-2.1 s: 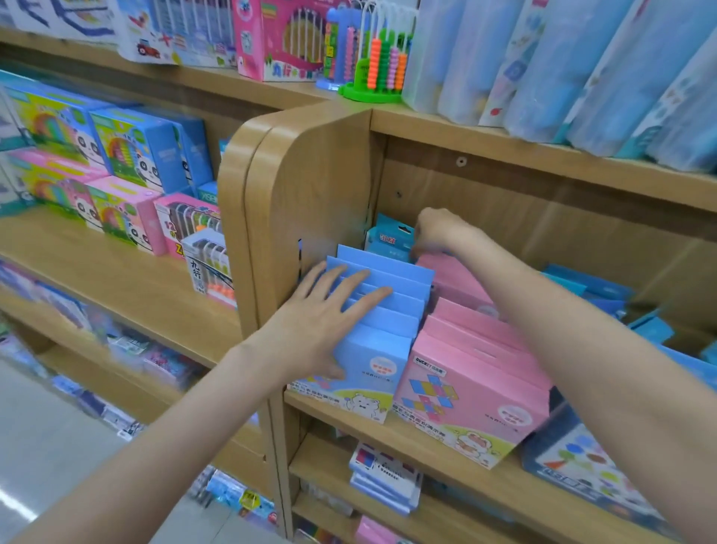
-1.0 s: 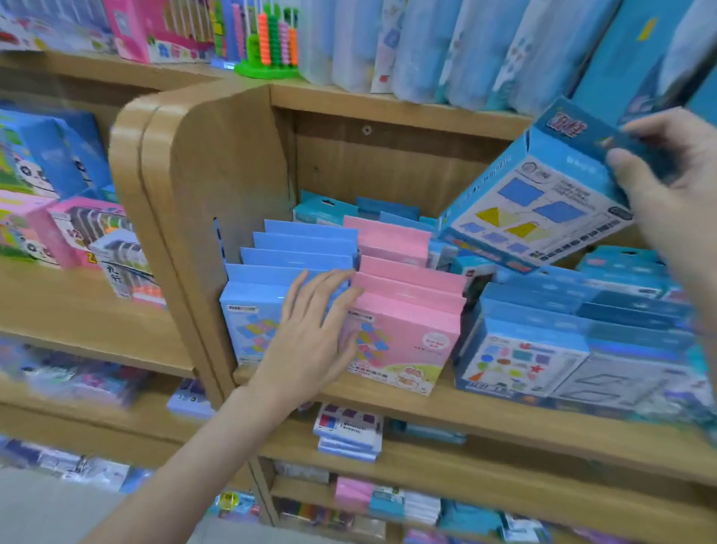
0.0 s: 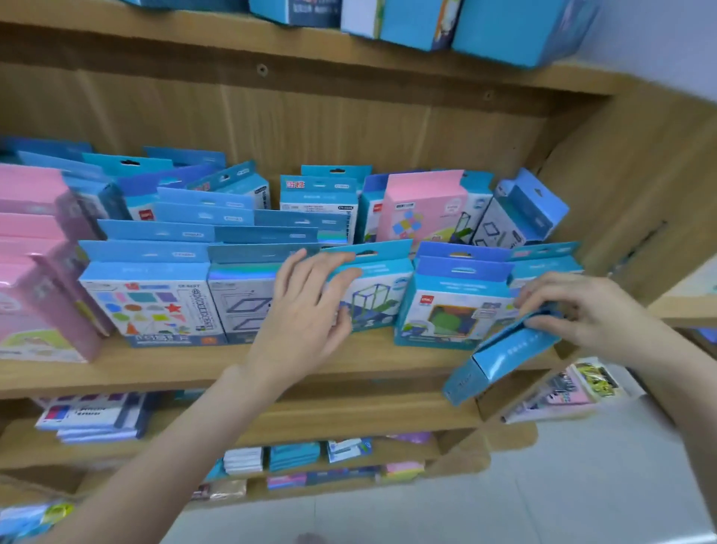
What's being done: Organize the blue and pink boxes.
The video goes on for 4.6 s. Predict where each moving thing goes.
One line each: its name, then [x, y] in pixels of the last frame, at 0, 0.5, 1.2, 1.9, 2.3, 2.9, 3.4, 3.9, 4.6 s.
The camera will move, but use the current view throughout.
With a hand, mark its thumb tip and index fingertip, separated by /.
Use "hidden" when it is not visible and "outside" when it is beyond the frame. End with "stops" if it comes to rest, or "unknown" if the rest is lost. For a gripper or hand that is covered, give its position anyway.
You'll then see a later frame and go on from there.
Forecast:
teal box with blue and yellow shapes: [502, 359] [564, 339] [550, 302] stops
box with holographic top and parallelogram drawings: [502, 224] [502, 224] [509, 213] [411, 162] [279, 321] [292, 320] [249, 321] stops
light blue tangram box: [538, 202] [538, 202] [538, 202] [538, 202] [538, 202] [538, 202] [513, 213] [545, 179] [316, 91]
left hand: [340, 299]/[352, 269] [436, 308]/[442, 254] [447, 298]/[432, 257] [254, 282]/[245, 242] [153, 278]/[162, 252] [299, 283]/[294, 241] [398, 265]/[384, 251] [430, 290]/[429, 253] [203, 254]/[207, 219]
right hand: [524, 330]/[520, 328] [593, 305]/[588, 300] [531, 222]/[539, 218] [501, 118]/[496, 112] [312, 265]/[315, 266] [441, 230]/[435, 226] [518, 200]/[527, 183] [600, 148]/[587, 151] [406, 44]/[397, 35]

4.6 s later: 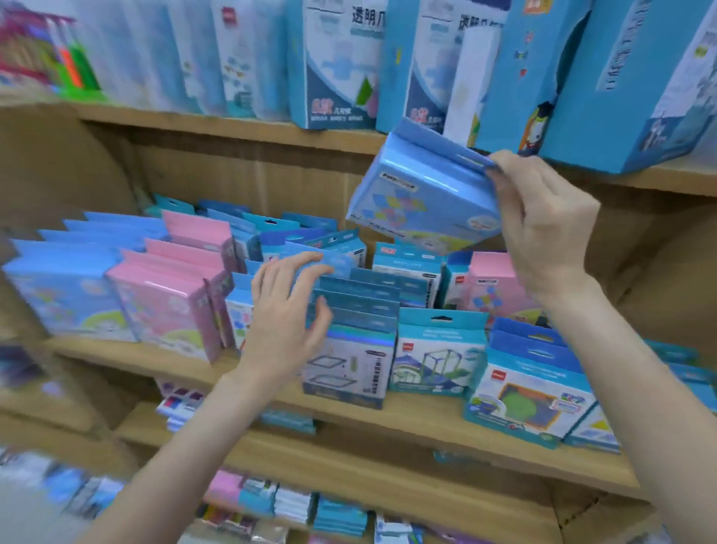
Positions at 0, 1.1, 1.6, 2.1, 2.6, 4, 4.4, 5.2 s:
light blue tangram box: [426, 191] [65, 301] [95, 298] [101, 306] stops
teal cube-frame box: [170, 207] [170, 207] [170, 207] [170, 207] [149, 179] [474, 354] [430, 377] [432, 369]
left hand: [319, 295]/[327, 271] [37, 314]/[21, 269] [64, 305]/[66, 263] [105, 218]/[124, 208] [113, 221]/[132, 211] [339, 322]/[347, 297] [339, 326]/[343, 300] [405, 378]/[390, 338]
right hand: [501, 162]/[495, 154] [102, 281]/[81, 268] [119, 260]/[117, 255] [166, 195]/[186, 192] [161, 151]/[165, 147] [522, 293]/[523, 298] [476, 342]/[480, 343] [538, 396]/[526, 314]

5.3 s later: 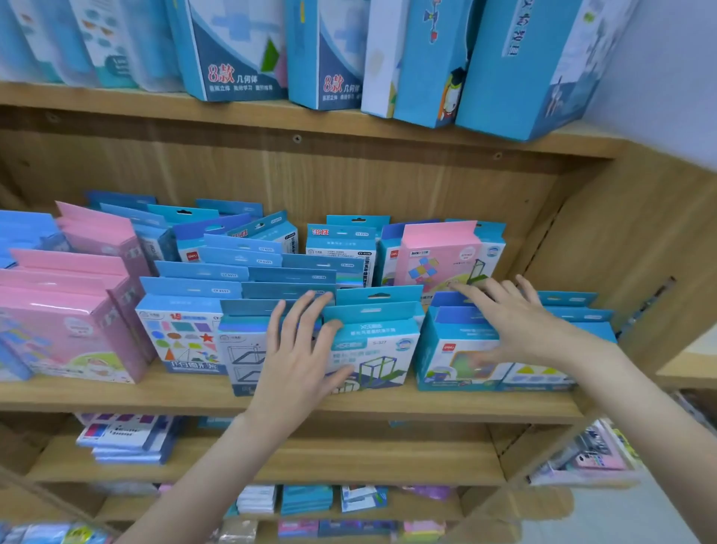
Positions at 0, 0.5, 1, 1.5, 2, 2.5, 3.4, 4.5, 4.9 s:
teal box with blue and yellow shapes: [342, 243] [342, 243] [342, 243] [345, 243] [365, 191] [242, 245] [579, 409] [522, 352] [530, 367]
left hand: [353, 359]/[330, 323] [301, 302]/[287, 270] [319, 280]/[294, 291] [313, 282]/[291, 288] [239, 279]/[246, 271] [95, 322]/[111, 287] [376, 331]/[389, 292] [452, 360]/[464, 320] [454, 305]/[449, 288]
right hand: [458, 357]/[448, 279] [356, 269]/[349, 253] [346, 260]/[345, 262] [368, 210]/[368, 209] [420, 176]/[418, 177] [264, 191]/[251, 197] [610, 363]/[602, 370] [622, 347]/[613, 340] [511, 260]/[500, 234]

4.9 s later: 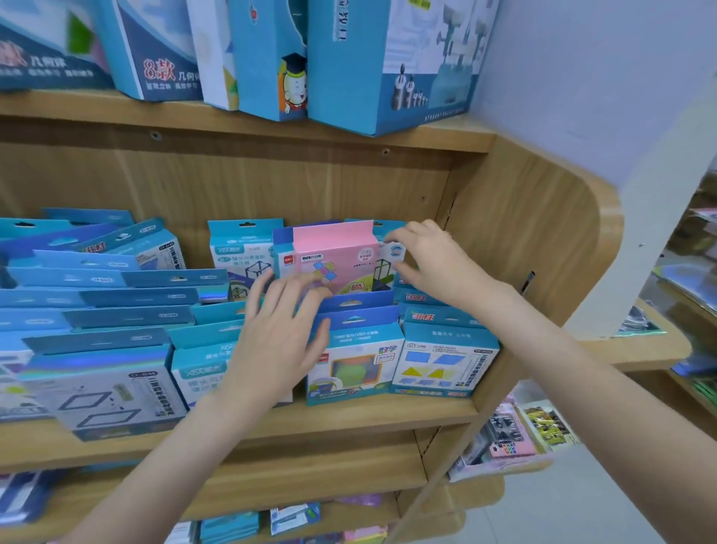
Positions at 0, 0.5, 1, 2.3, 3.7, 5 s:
pink tangram box: [334, 256] [326, 266] [51, 149] outside outside outside
left hand: [324, 316]/[323, 296] [242, 313]/[238, 301] outside outside outside outside
right hand: [393, 261]/[385, 234] [350, 233]/[348, 232] [147, 118]/[149, 121] outside outside outside

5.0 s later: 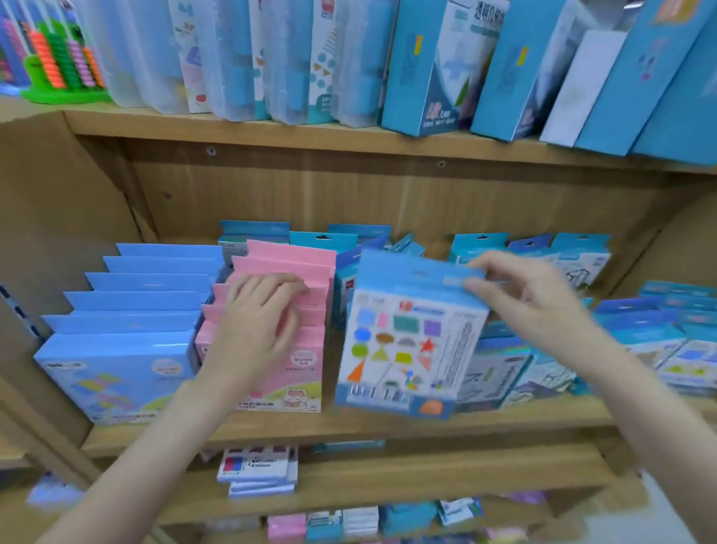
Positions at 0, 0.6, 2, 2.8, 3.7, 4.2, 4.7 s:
blue box with multicolored shapes: [409, 337] [383, 367] stops
teal box with blue and yellow shapes: [406, 246] [406, 246] [599, 229] outside [671, 275] [665, 273] [665, 273]
left hand: [292, 301]/[301, 291] [365, 369]/[349, 321] [441, 379]/[444, 304] [582, 340]/[566, 309] [643, 305]/[614, 295] [579, 288]/[549, 289] [531, 281]/[509, 280]
right hand: [457, 278]/[463, 287] [418, 278]/[415, 273] [662, 191]/[652, 182] outside [672, 268]/[652, 269] [604, 239]/[588, 240] [598, 232]/[584, 228]

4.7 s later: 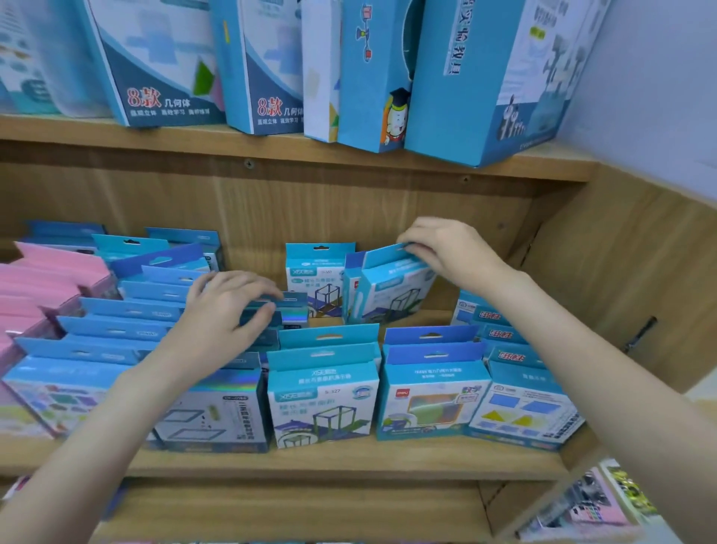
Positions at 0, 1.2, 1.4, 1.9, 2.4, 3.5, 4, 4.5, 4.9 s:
teal cube-frame box: [394, 286] [354, 315] stops
purple-tab box with green circle: [353, 280] [422, 299] [416, 303] stops
teal cube-frame box: [317, 278] [317, 278] [317, 278] [330, 280] [350, 284] stops
purple-tab box with green circle: [155, 261] [155, 261] [155, 261] [155, 261] [155, 261] [193, 225] [239, 221] [386, 220] [452, 230]
left hand: [274, 301]/[282, 298] [302, 303]/[313, 304] [295, 295]/[309, 298] [268, 295]/[274, 298] [243, 274]/[246, 282] [77, 299]/[142, 272] [122, 331]/[175, 291] [190, 322]/[254, 289] [338, 334]/[357, 283]
right hand: [407, 245]/[399, 241] [422, 281]/[418, 283] [390, 269]/[384, 264] [348, 258]/[337, 259] [313, 253]/[309, 246] [238, 194]/[239, 200] [296, 200]/[296, 205] [462, 194]/[461, 192] [523, 204]/[518, 204]

